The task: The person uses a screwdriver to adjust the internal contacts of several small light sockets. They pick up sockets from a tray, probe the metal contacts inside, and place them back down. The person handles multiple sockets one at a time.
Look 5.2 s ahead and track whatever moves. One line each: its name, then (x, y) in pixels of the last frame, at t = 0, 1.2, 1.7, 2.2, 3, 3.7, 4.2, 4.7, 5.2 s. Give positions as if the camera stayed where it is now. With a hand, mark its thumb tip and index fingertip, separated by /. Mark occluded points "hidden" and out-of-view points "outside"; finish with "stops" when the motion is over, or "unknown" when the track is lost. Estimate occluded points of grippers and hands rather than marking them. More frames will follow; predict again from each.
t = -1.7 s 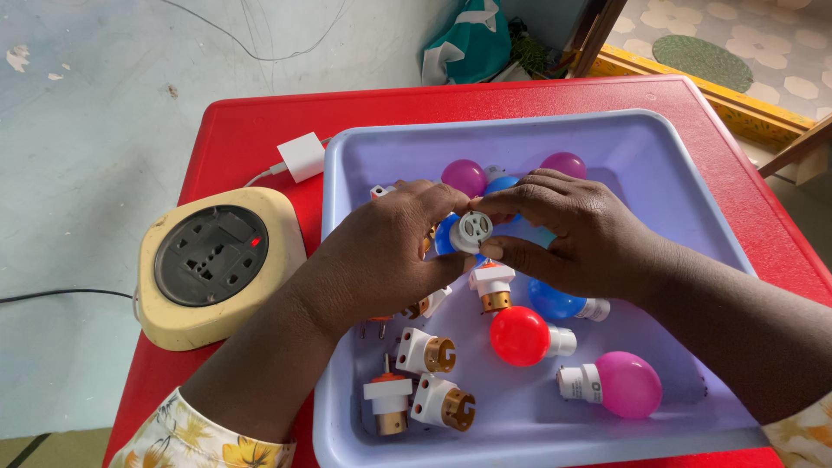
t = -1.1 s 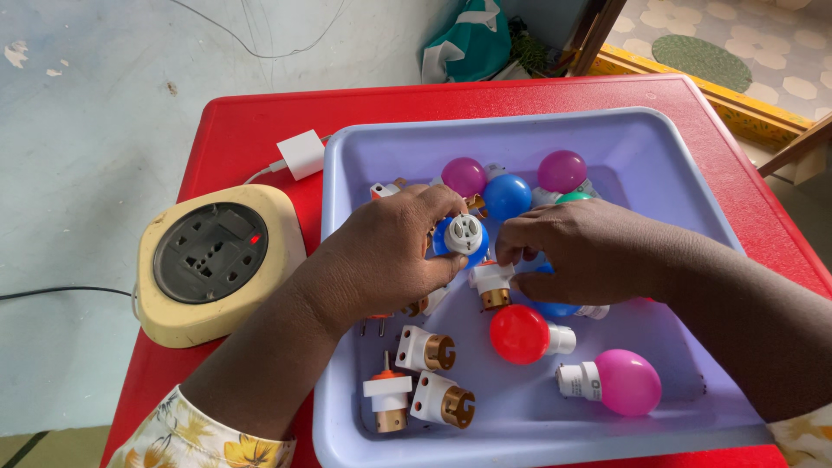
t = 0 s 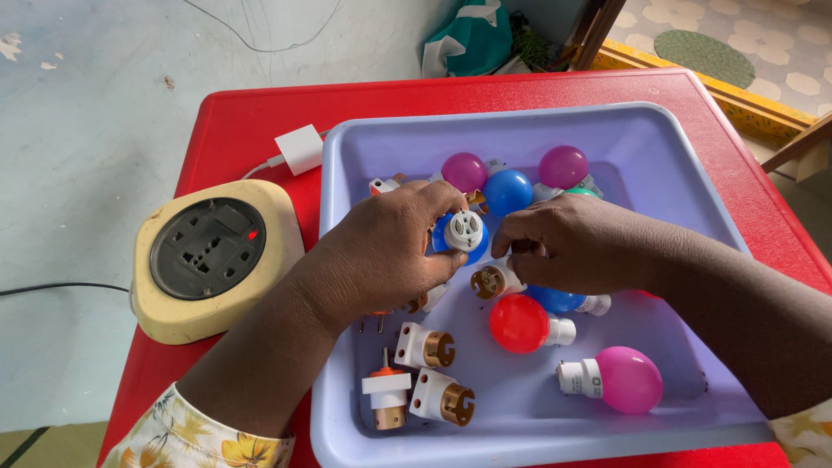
blue light bulb: (462, 237) (462, 236) (458, 247) (456, 255) (459, 254) (467, 253) (471, 245) (471, 251) (465, 250)
white and orange socket adapter with brass collar: (497, 277) (501, 271) (502, 279) (493, 292) (495, 287) (500, 288) (465, 308) stops
left hand: (465, 259)/(460, 212) (467, 260)/(462, 212) (461, 265)/(460, 224) (457, 275)/(462, 236) (465, 277)/(469, 223) (469, 261)/(469, 227) (462, 251)/(459, 216) (462, 255)/(464, 218) (470, 255)/(465, 225)
right hand: (516, 266)/(495, 255) (524, 299)/(514, 244) (518, 308)/(493, 259) (531, 309)/(488, 261) (511, 292)/(490, 265) (511, 280)/(497, 245) (497, 241)/(484, 217) (493, 245)/(483, 223) (497, 253)/(486, 231)

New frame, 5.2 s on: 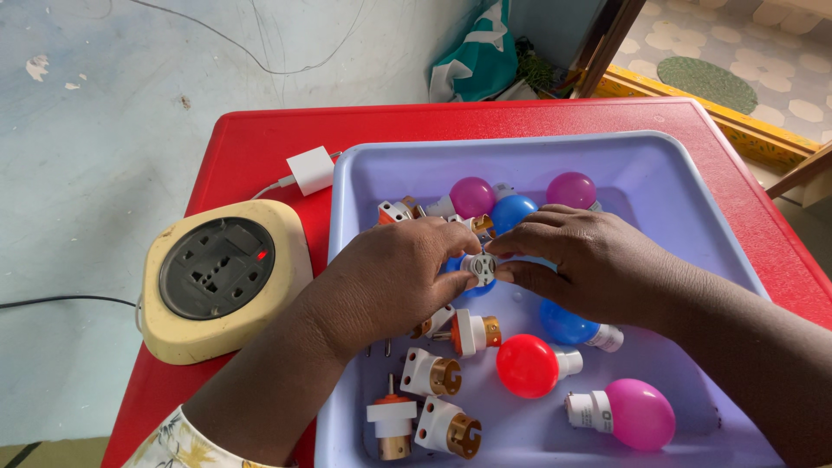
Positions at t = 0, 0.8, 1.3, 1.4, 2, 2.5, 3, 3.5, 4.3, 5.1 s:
blue light bulb: (473, 274) (472, 276) (478, 273) (483, 277) (483, 277) (484, 279) (484, 272) (471, 297) (489, 289) (489, 289)
white and orange socket adapter with brass collar: (472, 333) (472, 333) (472, 333) (472, 333) (472, 333) (472, 333) (472, 333) (472, 333) (470, 337) (482, 319)
left hand: (478, 281)/(474, 250) (479, 287)/(464, 257) (471, 277)/(458, 270) (472, 278)/(458, 271) (471, 270)/(463, 261) (470, 272)/(459, 268) (472, 264)/(471, 245) (476, 281)/(478, 256) (479, 275)/(474, 257) (483, 278)/(472, 255)
right hand: (505, 278)/(494, 256) (506, 270)/(505, 258) (511, 278)/(509, 262) (514, 277)/(512, 263) (516, 273)/(512, 261) (516, 272)/(517, 266) (519, 271)/(521, 262) (514, 306)/(478, 288) (505, 352)/(492, 321) (512, 336)/(495, 305)

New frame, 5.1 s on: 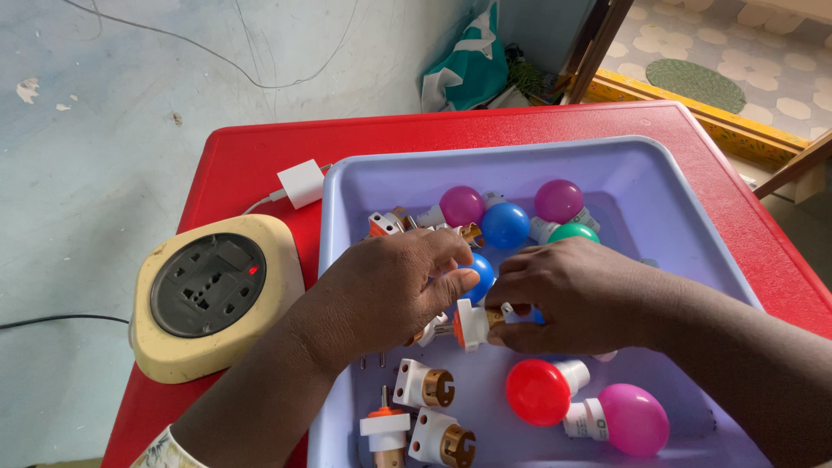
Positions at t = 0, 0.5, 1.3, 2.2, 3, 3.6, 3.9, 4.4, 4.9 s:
white and orange socket adapter with brass collar: (473, 325) (475, 236) (469, 254) (469, 258) (485, 255) (483, 247) (484, 250) (479, 259) (481, 262)
left hand: (474, 285)/(462, 262) (489, 285)/(455, 202) (478, 291)/(470, 218) (470, 249)/(457, 245) (465, 244)/(460, 210) (474, 272)/(479, 211) (470, 260)/(479, 216) (480, 292)/(478, 225) (480, 302)/(471, 235)
right hand: (504, 341)/(488, 310) (507, 266)/(496, 229) (493, 290)/(483, 224) (499, 293)/(474, 220) (501, 285)/(476, 215) (498, 287)/(483, 212) (505, 278)/(482, 211) (498, 291)/(489, 231) (501, 289)/(491, 228)

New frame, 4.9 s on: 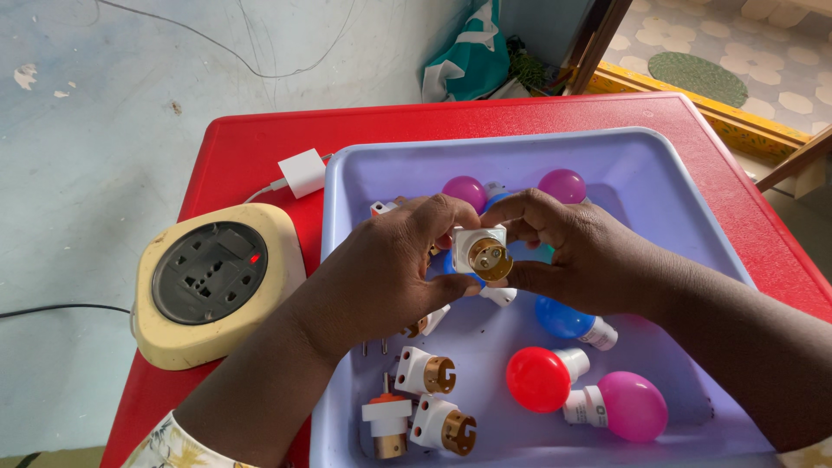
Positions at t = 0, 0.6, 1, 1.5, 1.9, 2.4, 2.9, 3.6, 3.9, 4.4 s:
white and orange socket adapter with brass collar: (482, 252) (474, 250) (479, 239) (477, 247) (473, 243) (468, 241) (469, 241) stops
left hand: (480, 293)/(472, 225) (470, 278)/(463, 221) (483, 278)/(468, 221) (477, 274)/(474, 219) (474, 268)/(462, 217) (477, 270)/(459, 217) (474, 271)/(459, 216) (470, 265)/(459, 212) (476, 265)/(462, 212) (479, 280)/(467, 215)
right hand: (502, 280)/(492, 219) (499, 274)/(480, 218) (501, 264)/(487, 214) (502, 276)/(493, 226) (507, 265)/(492, 223) (500, 293)/(476, 246) (500, 297)/(479, 251) (499, 279)/(497, 206) (495, 278)/(485, 213) (497, 271)/(486, 216)

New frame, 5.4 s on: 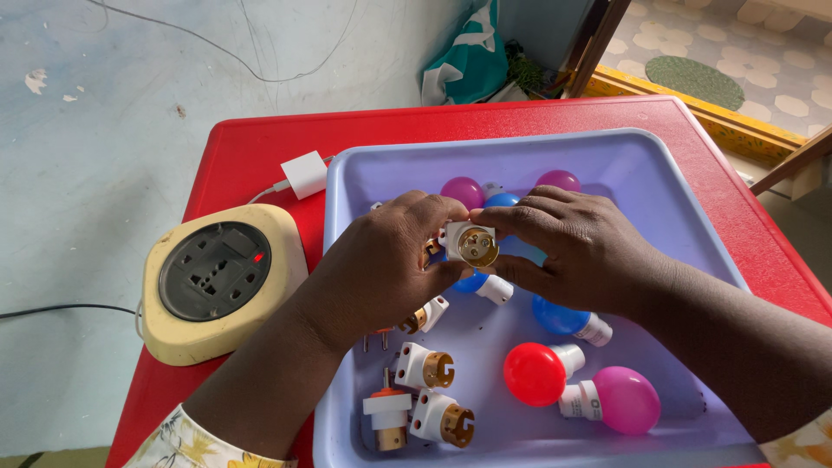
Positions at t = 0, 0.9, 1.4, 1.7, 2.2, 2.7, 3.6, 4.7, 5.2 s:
white and orange socket adapter with brass collar: (472, 244) (471, 248) (470, 248) (467, 250) (468, 250) (465, 247) (463, 237) (456, 236) (455, 238)
clear tester screwdriver: hidden (515, 339) (515, 339) (515, 339) (504, 346) (513, 321) (578, 178) (597, 193) (586, 202)
left hand: (469, 270)/(465, 214) (467, 274)/(463, 222) (469, 282)/(465, 220) (465, 277)/(464, 224) (469, 278)/(463, 227) (467, 274)/(458, 222) (462, 264)/(452, 214) stops
right hand: (491, 270)/(479, 219) (495, 274)/(494, 229) (495, 279)/(510, 255) (514, 342)/(522, 325) (526, 372)/(521, 341) (535, 344)/(508, 318) (613, 186)/(564, 154) (592, 206)/(643, 156) (575, 211)/(628, 164)

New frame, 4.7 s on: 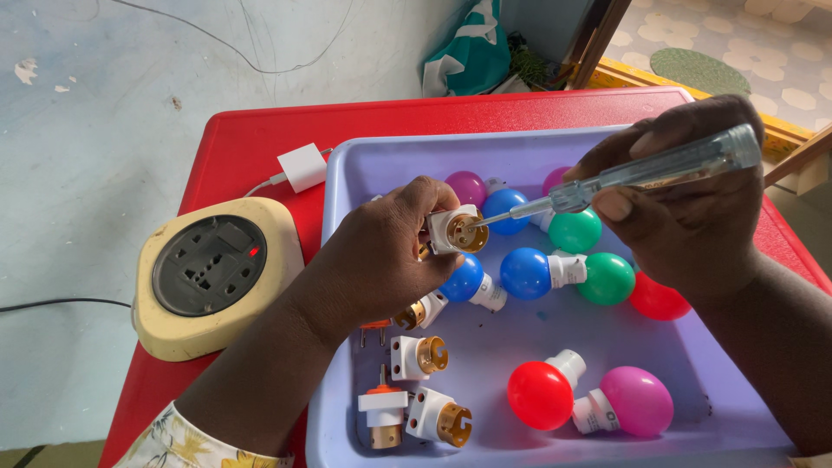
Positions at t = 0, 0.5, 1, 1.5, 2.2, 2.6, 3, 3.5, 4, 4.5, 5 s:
clear tester screwdriver: (611, 182) (600, 192) (598, 193) (599, 196) (607, 196) (613, 198) (622, 200) (626, 196) (612, 200) (611, 200) (608, 208)
right hand: (601, 198)/(654, 145) (583, 204)/(639, 154) (582, 208)/(636, 157) (580, 218)/(633, 157) (584, 218)/(641, 161) (578, 227)/(628, 166) (572, 234)/(619, 174) (573, 234)/(617, 175) (571, 237)/(614, 178) stops

